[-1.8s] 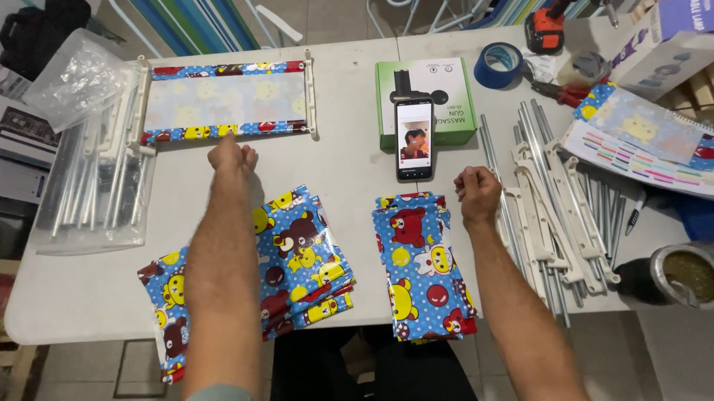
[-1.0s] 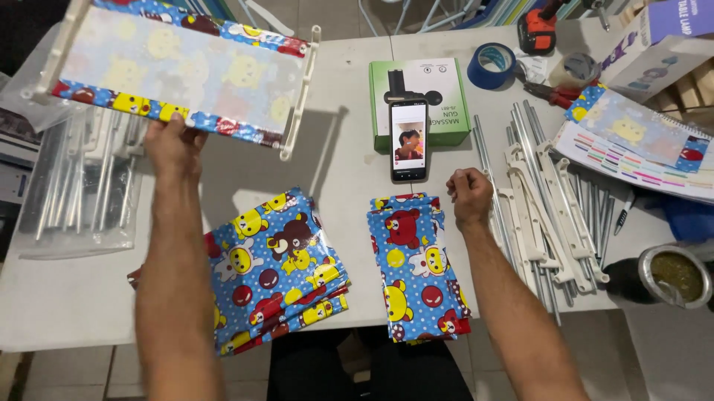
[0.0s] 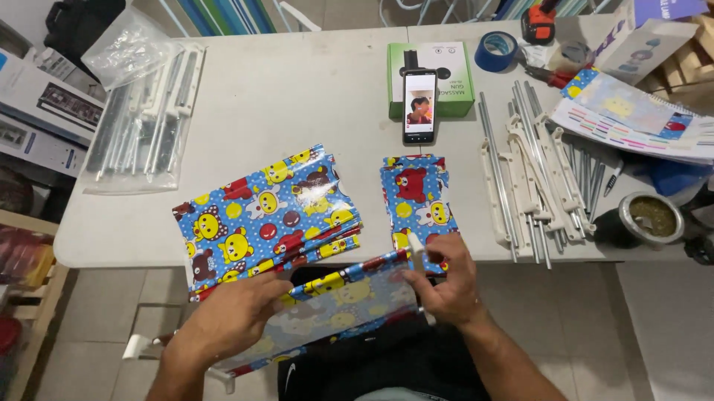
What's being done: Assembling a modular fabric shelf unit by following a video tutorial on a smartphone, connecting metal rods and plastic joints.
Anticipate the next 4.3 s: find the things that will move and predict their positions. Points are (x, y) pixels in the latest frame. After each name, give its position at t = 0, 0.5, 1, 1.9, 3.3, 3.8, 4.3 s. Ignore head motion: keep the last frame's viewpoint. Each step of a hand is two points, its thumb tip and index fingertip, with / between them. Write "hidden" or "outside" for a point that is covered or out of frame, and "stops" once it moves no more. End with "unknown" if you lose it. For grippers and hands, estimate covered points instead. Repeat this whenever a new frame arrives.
blue cartoon-print fabric panel: (329, 309) (238, 331) (239, 339) (323, 381) (226, 358) (224, 359) (222, 350)
white plastic side bracket: (422, 276) (384, 329) (380, 337) (369, 343) (389, 338) (389, 338) (400, 341)
white plastic side bracket: (167, 359) (182, 332) (190, 342) hidden (176, 358) (168, 363) (160, 346)
left hand: (278, 302)/(291, 292) (372, 335)/(351, 320) (366, 323)/(353, 329) (365, 303)/(369, 306) (383, 349)/(368, 342) (384, 350)/(375, 336) (391, 353)/(376, 345)
right hand: (405, 277)/(424, 246) (362, 336)/(364, 318) (358, 340)/(373, 331) (361, 376)/(365, 362) (363, 370)/(378, 338) (359, 370)/(381, 333) (368, 361)/(394, 337)

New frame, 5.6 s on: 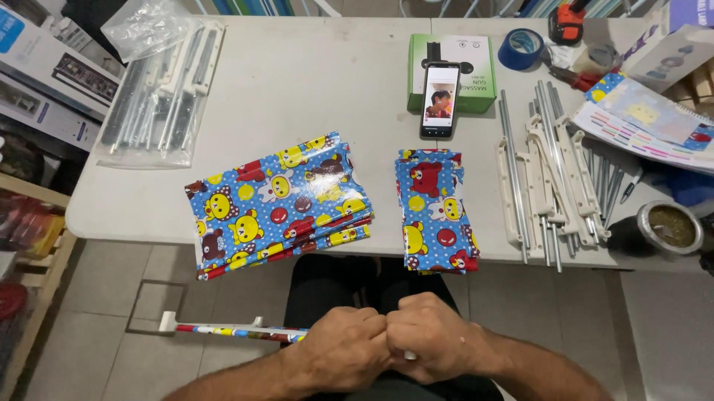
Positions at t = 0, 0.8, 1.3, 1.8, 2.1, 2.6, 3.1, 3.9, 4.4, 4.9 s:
blue cartoon-print fabric panel: (243, 333) (237, 322) (233, 318) (242, 335) (244, 336) (248, 334) (324, 341) (311, 338) (317, 353) (239, 366)
white plastic side bracket: (409, 354) (410, 345) (396, 348) (411, 368) (409, 371) (397, 371) (373, 301) (348, 293) (354, 290) (396, 366)
white plastic side bracket: (184, 324) (170, 309) (161, 309) (163, 320) (168, 322) (170, 318) (199, 366) (218, 354) (208, 363) (187, 370)
left hand: (397, 351)/(381, 347) (407, 342)/(383, 339) (405, 333)/(377, 332) (403, 363)/(400, 344) (394, 370)/(397, 351) (404, 379)/(391, 359) (328, 276)/(321, 290) (305, 235)/(309, 245) (304, 247)/(307, 250) (396, 346)/(377, 344)
right hand: (380, 354)/(405, 350) (379, 373)/(410, 338) (374, 368)/(404, 331) (376, 381)/(410, 347) (370, 386)/(410, 357) (369, 390)/(408, 367) (409, 347)/(402, 304) (416, 373)/(392, 355) (400, 357)/(413, 340) (402, 378)/(399, 305)

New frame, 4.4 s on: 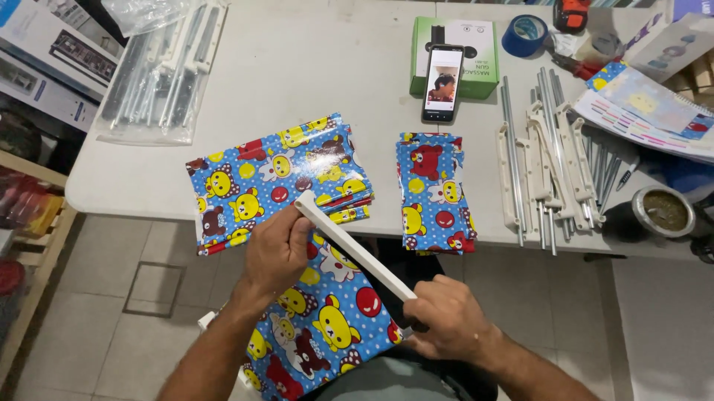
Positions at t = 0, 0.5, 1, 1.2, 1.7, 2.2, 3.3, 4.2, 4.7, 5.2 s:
blue cartoon-print fabric panel: (318, 323) (244, 328) (243, 321) (243, 317) (237, 334) (238, 320) (335, 278) (330, 295) (377, 278) (255, 210)
white plastic side bracket: (359, 253) (405, 304) (416, 321) (437, 294) (417, 325) (434, 313) (599, 119) (518, 145) hidden hidden
white plastic side bracket: (212, 329) (194, 329) (180, 312) (192, 306) (171, 331) (161, 305) hidden (264, 307) (288, 376) (65, 317)
left hand: (308, 221)/(310, 225) (397, 315)/(378, 314) (405, 331)/(395, 324) (407, 341)/(390, 336) (401, 337)/(385, 334) (398, 341)/(385, 339) (316, 296)/(309, 302) (220, 299)/(232, 281) (332, 374)/(337, 332) (87, 341)/(112, 334)
right hand: (398, 330)/(412, 314) (402, 343)/(401, 276) (406, 336)/(404, 311) (404, 355)/(416, 339) (403, 338)/(400, 317) (408, 352)/(409, 336) (610, 157)/(612, 172) (359, 296)/(361, 293) (444, 202)/(442, 198) (346, 141)/(362, 151)

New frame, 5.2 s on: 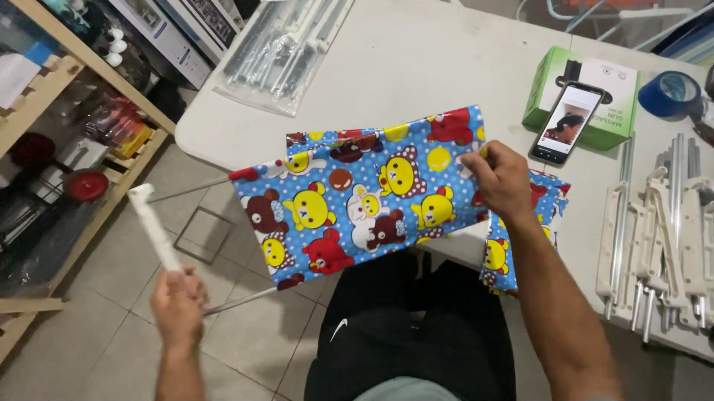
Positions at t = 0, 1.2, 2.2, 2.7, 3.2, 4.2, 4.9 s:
blue cartoon-print fabric panel: (363, 200) (392, 174) stops
white plastic side bracket: (162, 245) (471, 198) (517, 198) (394, 210) (504, 259) (520, 322) (535, 282)
silver metal rod: (243, 301) (712, 290) outside (697, 201) outside stops
silver metal rod: (192, 188) (585, 100) outside (565, 133) outside outside outside
left hand: (173, 273)/(193, 273) (480, 222)/(493, 227) (511, 208)/(517, 220) (400, 231)/(402, 247) (501, 295)/(492, 305) (551, 239)/(566, 256) (546, 246)/(549, 242)
right hand: (465, 157)/(478, 171) (615, 289)/(566, 277) outside/(708, 322) (681, 268)/(701, 242) (659, 272)/(636, 240) outside/(650, 344) outside/(664, 334)

